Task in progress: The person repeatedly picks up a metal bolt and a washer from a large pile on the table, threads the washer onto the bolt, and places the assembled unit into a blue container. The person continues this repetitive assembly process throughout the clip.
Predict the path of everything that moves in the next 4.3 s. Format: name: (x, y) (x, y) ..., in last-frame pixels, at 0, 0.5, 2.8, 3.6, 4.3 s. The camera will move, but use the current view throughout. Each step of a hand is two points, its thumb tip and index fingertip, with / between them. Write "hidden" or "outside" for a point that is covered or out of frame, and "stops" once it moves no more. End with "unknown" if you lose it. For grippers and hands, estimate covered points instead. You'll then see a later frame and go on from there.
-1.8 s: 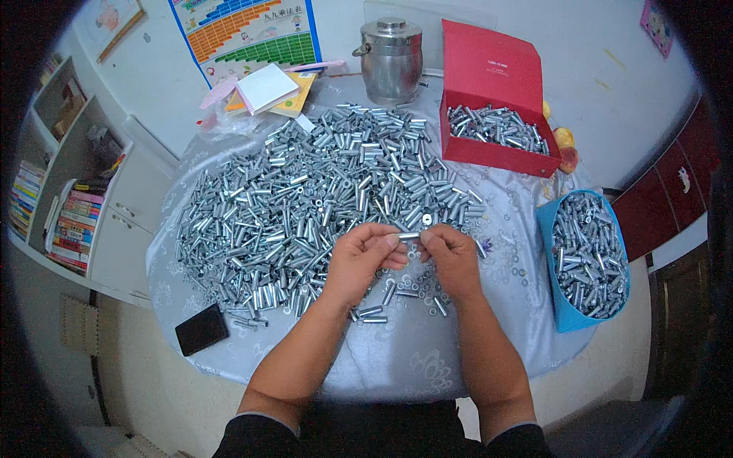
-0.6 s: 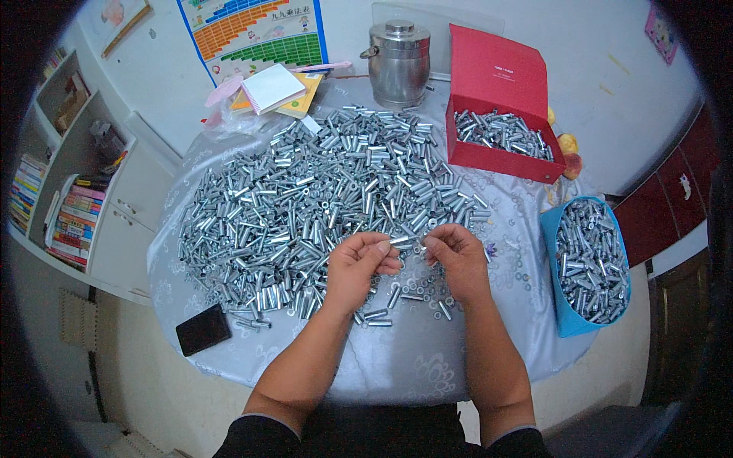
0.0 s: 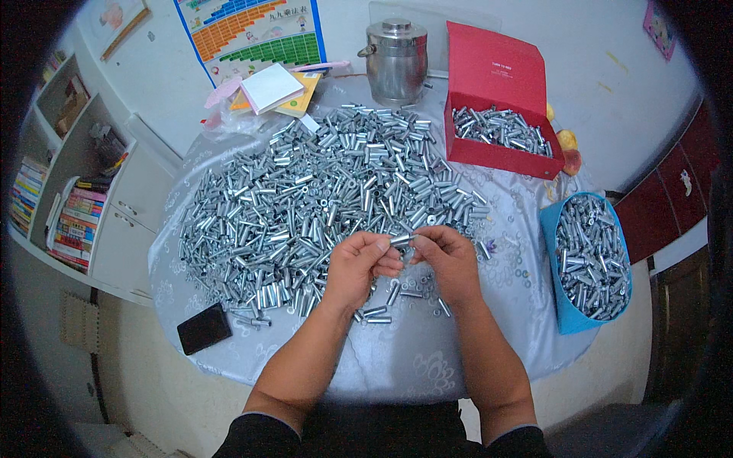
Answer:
silver bolt with sleeve: (401, 239) (384, 230) (380, 230) (396, 236) (401, 240)
left hand: (381, 240)/(389, 240) (367, 234)/(375, 232) (360, 232)/(369, 232) (377, 237)/(385, 239) (383, 242)/(390, 242)
right hand: (419, 239)/(415, 236) (411, 275)/(411, 266) (410, 267)/(405, 256) (426, 239)/(424, 231) (424, 241)/(419, 234)

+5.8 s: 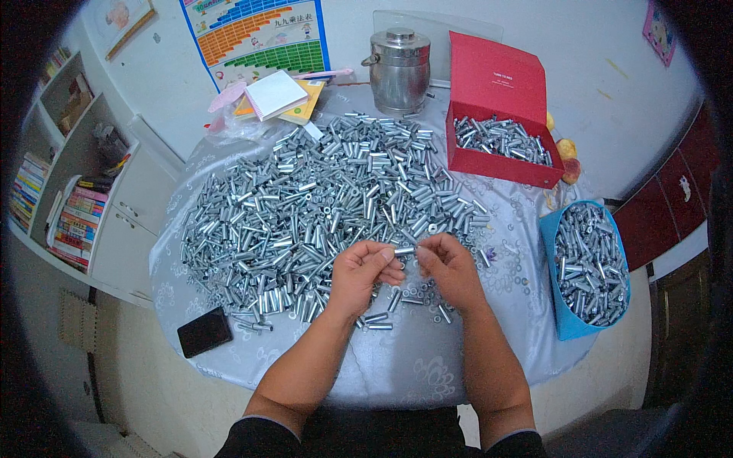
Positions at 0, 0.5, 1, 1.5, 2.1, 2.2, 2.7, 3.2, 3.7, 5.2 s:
silver bolt with sleeve: (404, 251) (403, 252) (407, 253) (411, 250) (412, 254) (409, 252) (401, 250) (518, 283) hidden hidden
left hand: (387, 251)/(393, 250) (386, 251)/(391, 251) (393, 254)/(396, 252) (397, 259)/(400, 249) (402, 262)/(404, 252) (398, 260)/(400, 250) (391, 255)/(393, 244) (508, 277)/(512, 268) (537, 258)/(538, 255) (370, 265)/(369, 258)
right hand: (422, 245)/(420, 254) (421, 247)/(420, 255) (423, 248)/(420, 252) (429, 244)/(426, 248) (429, 247)/(423, 250) (428, 245)/(423, 249) (416, 248)/(413, 254) (530, 287)/(522, 287) (596, 302)/(596, 288) (415, 262)/(415, 249)

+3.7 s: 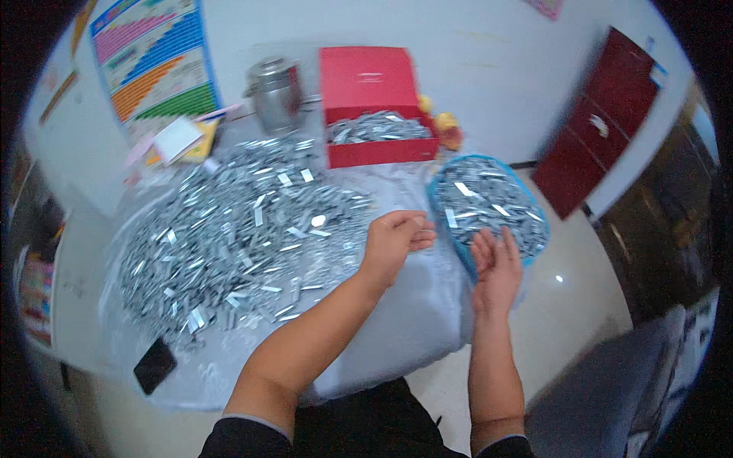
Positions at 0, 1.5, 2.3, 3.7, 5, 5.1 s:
silver metal sleeve: hidden (305, 244) (297, 255) (278, 244) (290, 250) (290, 250)
left hand: (419, 217)/(424, 216) (269, 264)/(267, 258) (282, 267)/(283, 256) (267, 250)/(270, 247) (275, 254)/(282, 255) (275, 254)/(283, 255)
right hand: (503, 240)/(502, 228) (308, 252)/(307, 242) (299, 260)/(294, 248) (324, 270)/(324, 263) (307, 243)/(303, 242) (305, 247)/(302, 242)

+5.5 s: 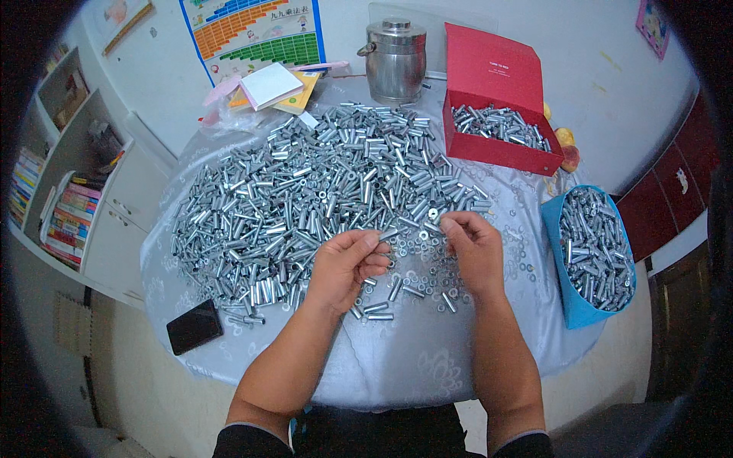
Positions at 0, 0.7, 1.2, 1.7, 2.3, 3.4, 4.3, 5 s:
silver threaded bolt: (387, 234) (390, 235) (398, 240) (404, 243) (403, 245) (394, 235) (399, 239) (403, 243)
silver metal sleeve: (388, 234) (390, 235) (398, 240) (403, 243) (402, 245) (393, 235) (398, 239) (403, 243)
small metal ring washer: hidden hidden (429, 233) (420, 237) (414, 243) hidden hidden hidden
left hand: (371, 236)/(379, 236) (373, 236)/(379, 237) (379, 241)/(385, 240) (386, 248)/(390, 242) (387, 250)/(389, 240) (375, 241)/(380, 234) (380, 244)/(384, 238) (383, 246)/(391, 243)
right hand: (443, 227)/(441, 226) (436, 253)/(436, 248) (434, 235)/(434, 235) (430, 236)/(424, 231) (410, 255)/(412, 235) (419, 246)/(419, 232) (431, 232)/(421, 240) (420, 241)/(415, 241)

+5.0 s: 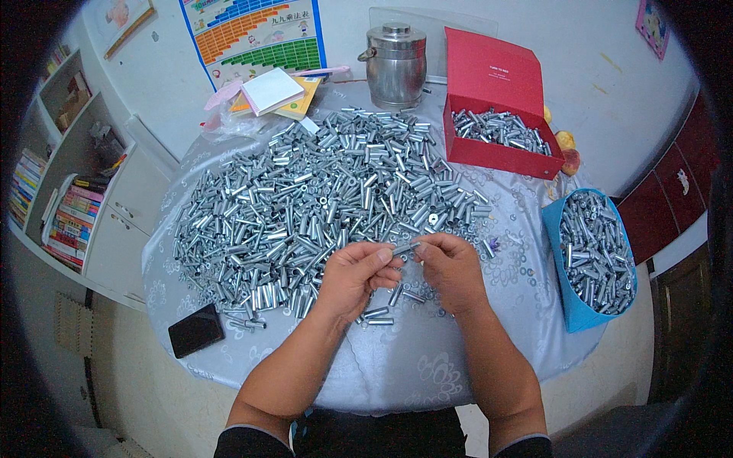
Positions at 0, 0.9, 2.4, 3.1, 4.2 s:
silver threaded bolt: (403, 248) (397, 242) (410, 252) (404, 251) (386, 241)
silver metal sleeve: (403, 248) (395, 242) (409, 252) (404, 251) (386, 241)
left hand: (383, 252)/(391, 249) (376, 246)/(383, 245) (392, 256)/(397, 253) (385, 251)/(393, 251) (370, 242)/(378, 241)
right hand: (421, 246)/(415, 247) (443, 246)/(429, 228) (429, 246)/(427, 213) (424, 251)/(439, 203) (410, 259)/(406, 253)

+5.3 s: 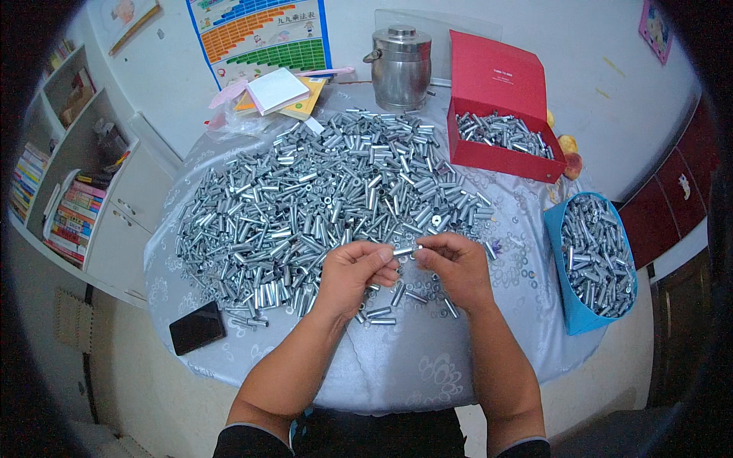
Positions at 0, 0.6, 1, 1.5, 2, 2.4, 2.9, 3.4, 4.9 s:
silver threaded bolt: (403, 251) (406, 252) (406, 250) (405, 250) (403, 252) (433, 264) (518, 294) (562, 293) hidden
silver metal sleeve: (403, 251) (406, 252) (406, 250) (405, 250) (403, 252) (432, 264) (518, 294) (562, 293) hidden
small metal nut: (419, 247) (419, 250) (419, 248) (417, 248) (416, 250) (451, 266) hidden hidden hidden
right hand: (420, 252)/(420, 247) (424, 244)/(420, 252) (423, 243)/(419, 254) (420, 247)/(419, 257) (419, 248)/(421, 257) (445, 273)/(445, 259) (526, 295)/(522, 288) (570, 298)/(566, 297) (411, 243)/(415, 230)

